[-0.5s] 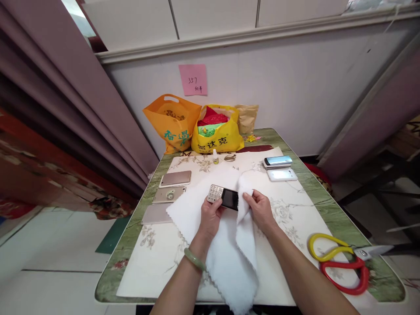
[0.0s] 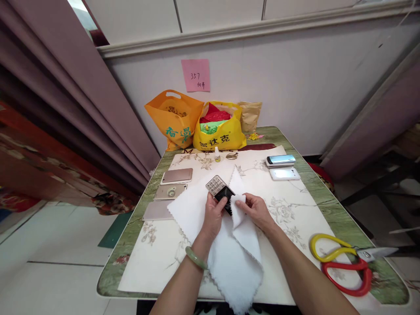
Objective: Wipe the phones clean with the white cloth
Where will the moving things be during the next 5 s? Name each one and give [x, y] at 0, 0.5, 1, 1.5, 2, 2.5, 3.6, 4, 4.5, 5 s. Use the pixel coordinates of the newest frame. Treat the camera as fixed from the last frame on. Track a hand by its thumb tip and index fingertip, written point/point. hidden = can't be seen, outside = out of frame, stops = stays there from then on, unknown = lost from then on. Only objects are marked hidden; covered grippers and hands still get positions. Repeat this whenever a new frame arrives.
gold keypad phone with black screen: [221, 192] [233, 207] [232, 204] [230, 198] [240, 196] [229, 190] [223, 196] [224, 196] [217, 193] [220, 194]
left hand: [227, 198]/[221, 189] [237, 208]/[237, 190] [235, 205]/[231, 198] [229, 197]/[226, 189] [238, 211]/[233, 191] [222, 196]/[217, 188] [218, 193]/[222, 191] [232, 205]/[225, 192] [226, 199]/[218, 189] [229, 200]/[220, 190]
right hand: [237, 203]/[239, 206] [242, 197]/[242, 200] [238, 199]/[238, 199] [237, 203]/[238, 203] [251, 188]/[250, 191] [241, 196]/[240, 192] [240, 200]/[240, 201] [239, 201]/[240, 203] [246, 195]/[248, 194] [237, 204]/[243, 205]

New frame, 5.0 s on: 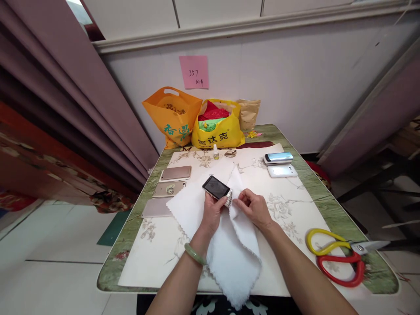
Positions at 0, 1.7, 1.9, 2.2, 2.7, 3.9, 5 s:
gold keypad phone with black screen: [219, 191] hidden hidden [220, 203] [232, 214] [230, 215] [220, 201]
white cloth with scalloped edges: [226, 232] [225, 240] [226, 239] [227, 237] [225, 242] [225, 240] [226, 236]
right hand: [235, 201]/[241, 202] [237, 200]/[235, 196] [226, 216]/[225, 208] [226, 219]/[224, 216] [244, 192]/[247, 191] [235, 197]/[236, 197] [225, 218]/[226, 217]

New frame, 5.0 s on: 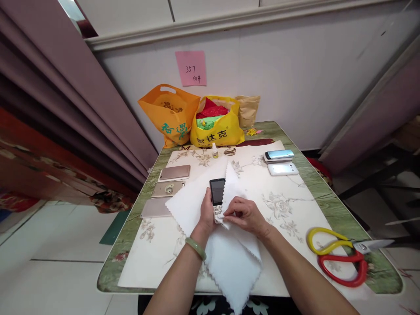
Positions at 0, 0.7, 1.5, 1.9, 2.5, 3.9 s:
gold keypad phone with black screen: [219, 200] [226, 212] [215, 199] [212, 186] [208, 182] [206, 180]
white cloth with scalloped edges: [225, 236] [223, 241] [229, 232] [218, 237] [213, 233] [206, 236]
left hand: [210, 187]/[223, 191] [226, 192]/[232, 202] [205, 187]/[220, 184] [209, 188]/[222, 190] [201, 187]/[213, 183] [201, 187]/[220, 192]
right hand: [224, 218]/[225, 217] [233, 198]/[234, 199] [262, 182]/[263, 183] [225, 193]/[221, 189] [198, 203]/[205, 182] [194, 216]/[194, 191]

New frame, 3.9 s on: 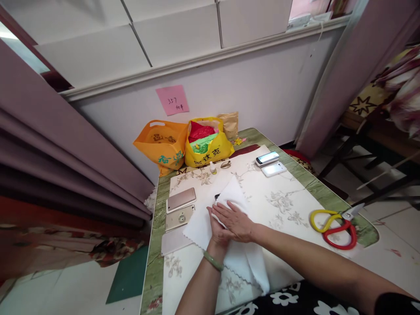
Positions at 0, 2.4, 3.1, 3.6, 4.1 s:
white cloth with scalloped edges: [236, 249] [220, 234] [235, 239] [236, 238] [224, 237]
left hand: [216, 206]/[233, 205] [211, 219]/[217, 208] [216, 205]/[228, 199] unknown
right hand: [219, 235]/[212, 211] [220, 238]/[216, 213] [233, 211]/[231, 195] [213, 211]/[213, 194] [222, 233]/[217, 212]

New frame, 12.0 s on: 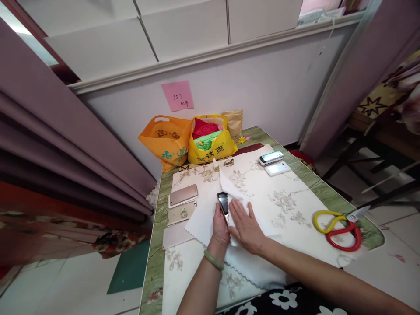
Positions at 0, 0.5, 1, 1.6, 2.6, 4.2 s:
gold keypad phone with black screen: [224, 208] [227, 209] hidden hidden [231, 211] [225, 197]
white cloth with scalloped edges: [238, 249] [243, 245] [241, 243] [241, 246] [250, 239] [243, 247]
right hand: [228, 225]/[228, 204] [227, 208]/[230, 191] [217, 211]/[218, 193] [220, 223]/[218, 202] [262, 209]/[259, 205] [220, 221]/[222, 199]

